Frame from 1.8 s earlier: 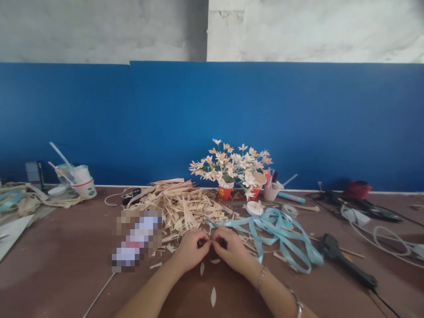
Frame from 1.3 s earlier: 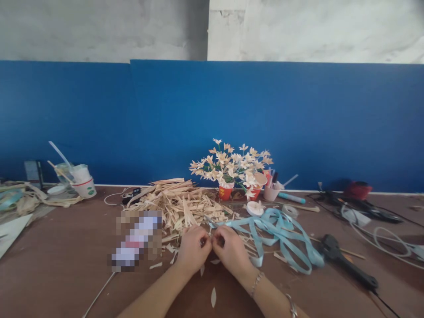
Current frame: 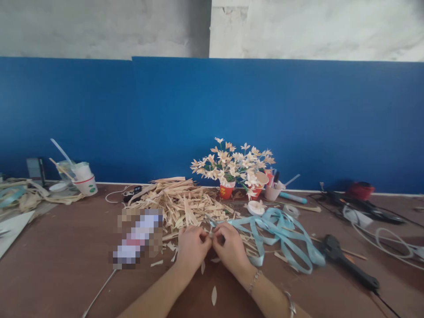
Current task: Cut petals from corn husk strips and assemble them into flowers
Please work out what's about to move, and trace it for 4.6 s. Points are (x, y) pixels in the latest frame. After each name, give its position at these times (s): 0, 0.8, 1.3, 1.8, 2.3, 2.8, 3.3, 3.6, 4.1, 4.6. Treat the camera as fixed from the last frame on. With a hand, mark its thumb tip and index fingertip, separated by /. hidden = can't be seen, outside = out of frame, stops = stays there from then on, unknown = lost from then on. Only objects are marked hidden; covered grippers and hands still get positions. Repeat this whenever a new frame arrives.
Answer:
left hand: (204, 237)/(205, 241) (195, 249)/(202, 252) (190, 234)/(194, 237) (203, 239)/(206, 241) (206, 239)/(208, 240) (207, 239)/(208, 242) (206, 237)/(208, 242) (205, 233)/(207, 237) (208, 238)/(209, 242) (207, 245)/(210, 249)
right hand: (219, 237)/(216, 240) (220, 242)/(213, 242) (216, 245)/(210, 246) (218, 238)/(209, 232) (215, 239)/(213, 240) (217, 240)/(215, 241) (218, 237)/(216, 241) (221, 232)/(217, 229) (216, 237)/(215, 242) (221, 236)/(219, 241)

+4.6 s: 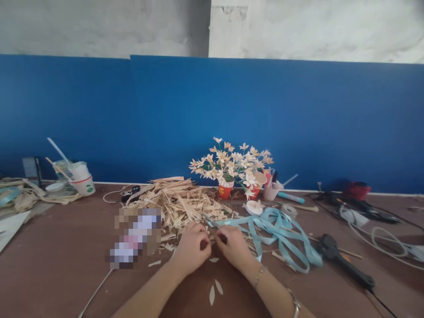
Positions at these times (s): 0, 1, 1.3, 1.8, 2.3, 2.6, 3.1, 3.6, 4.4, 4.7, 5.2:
corn husk petal: (219, 287) (219, 287) (219, 287) (219, 287) (219, 287) (219, 287) (219, 287) (219, 287) (219, 287) (218, 286) (214, 251)
corn husk petal: (214, 260) (211, 235) (210, 232) (211, 237) (210, 237) (210, 237) (211, 237) (210, 236) hidden hidden hidden
left hand: (205, 245)/(208, 248) (208, 239)/(210, 236) (207, 236)/(209, 240) (208, 240)/(210, 241) (210, 239)/(209, 242) (209, 239)/(209, 242) (207, 239)/(208, 244) (204, 235)/(205, 241) (217, 262)/(214, 258) (223, 291)/(216, 271) (214, 255)/(213, 254)

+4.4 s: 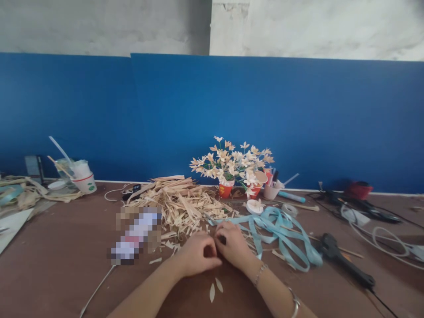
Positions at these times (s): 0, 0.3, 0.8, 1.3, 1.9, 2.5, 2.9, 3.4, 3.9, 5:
corn husk petal: (219, 285) (218, 284) (214, 249) (213, 239) (211, 233) (212, 236) (213, 235) (212, 234) (210, 235) hidden
left hand: (218, 261)/(214, 257) (224, 289)/(216, 270) (214, 254)/(213, 253) (208, 240)/(211, 238) (207, 236)/(208, 239) (209, 239)/(213, 240) (211, 236)/(213, 239) (208, 237)/(210, 239) (207, 236)/(207, 241) (212, 258)/(212, 259)
right hand: (219, 239)/(217, 244) (220, 238)/(214, 237) (220, 235)/(214, 235) (214, 240)/(214, 245) (216, 235)/(216, 240) stops

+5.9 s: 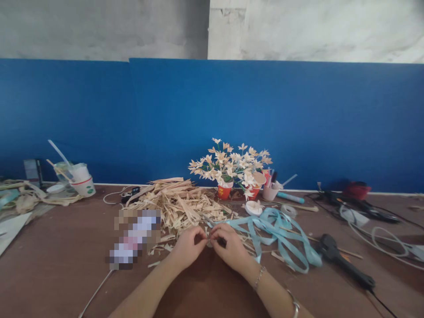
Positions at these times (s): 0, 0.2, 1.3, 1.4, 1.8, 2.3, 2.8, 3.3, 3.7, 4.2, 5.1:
black-handled scissors: (211, 224) (212, 224) (211, 224) (211, 225) (212, 225) (215, 226) (217, 229) (220, 230) (219, 232) (218, 232) (222, 227)
left hand: (204, 241)/(206, 241) (205, 240)/(208, 242) (206, 238)/(206, 244) (205, 238)/(205, 244) (198, 237)/(208, 231) (191, 236)/(200, 229) (203, 231)/(206, 234) (206, 239)/(207, 258) (206, 241)/(208, 234) (206, 242)/(211, 239) (196, 218)/(202, 217)
right hand: (214, 241)/(212, 245) (215, 239)/(213, 244) (215, 238)/(212, 242) (215, 237)/(213, 242) (219, 238)/(217, 244) (224, 231)/(218, 233) (227, 236)/(225, 233) (227, 237)/(222, 231) (226, 238)/(222, 234) (227, 237)/(221, 233) (233, 233)/(225, 227)

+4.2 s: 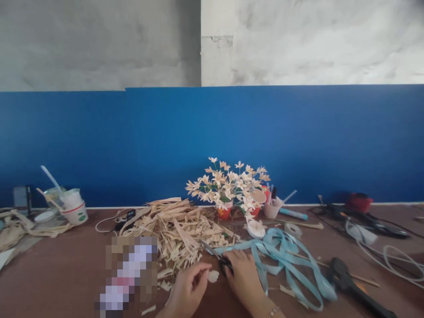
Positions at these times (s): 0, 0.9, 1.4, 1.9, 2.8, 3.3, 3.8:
red pot of husk flowers: (221, 191) (221, 191) (221, 191) (221, 191) (221, 191) (221, 191) (231, 201)
left hand: (207, 273)/(212, 269) (195, 245)/(201, 243) (193, 203)/(193, 204) (193, 201)/(193, 196) (169, 154)/(169, 157) (149, 139)/(146, 141) (172, 171)/(167, 174)
right hand: (230, 264)/(223, 260) (236, 259)/(227, 252) (231, 261)/(222, 253) (229, 261)/(222, 255) (230, 259)/(222, 255) (230, 259)/(223, 254) (230, 203)/(237, 201)

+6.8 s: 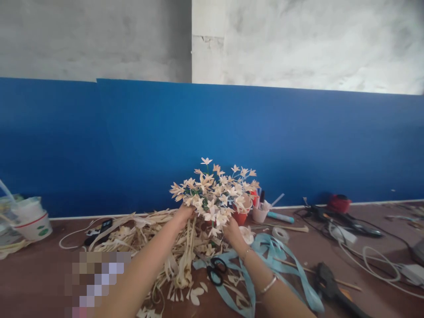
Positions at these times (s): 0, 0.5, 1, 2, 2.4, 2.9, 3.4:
bundle of long corn husk strips: (187, 256) (179, 266) (185, 258) (193, 266) (193, 268) (195, 269) (193, 273)
left hand: (200, 207)/(197, 205) (178, 208)/(177, 207) (179, 245)/(175, 252) (187, 272)/(182, 274) (186, 273)/(184, 267) (188, 274)/(184, 278) (188, 272)/(183, 276)

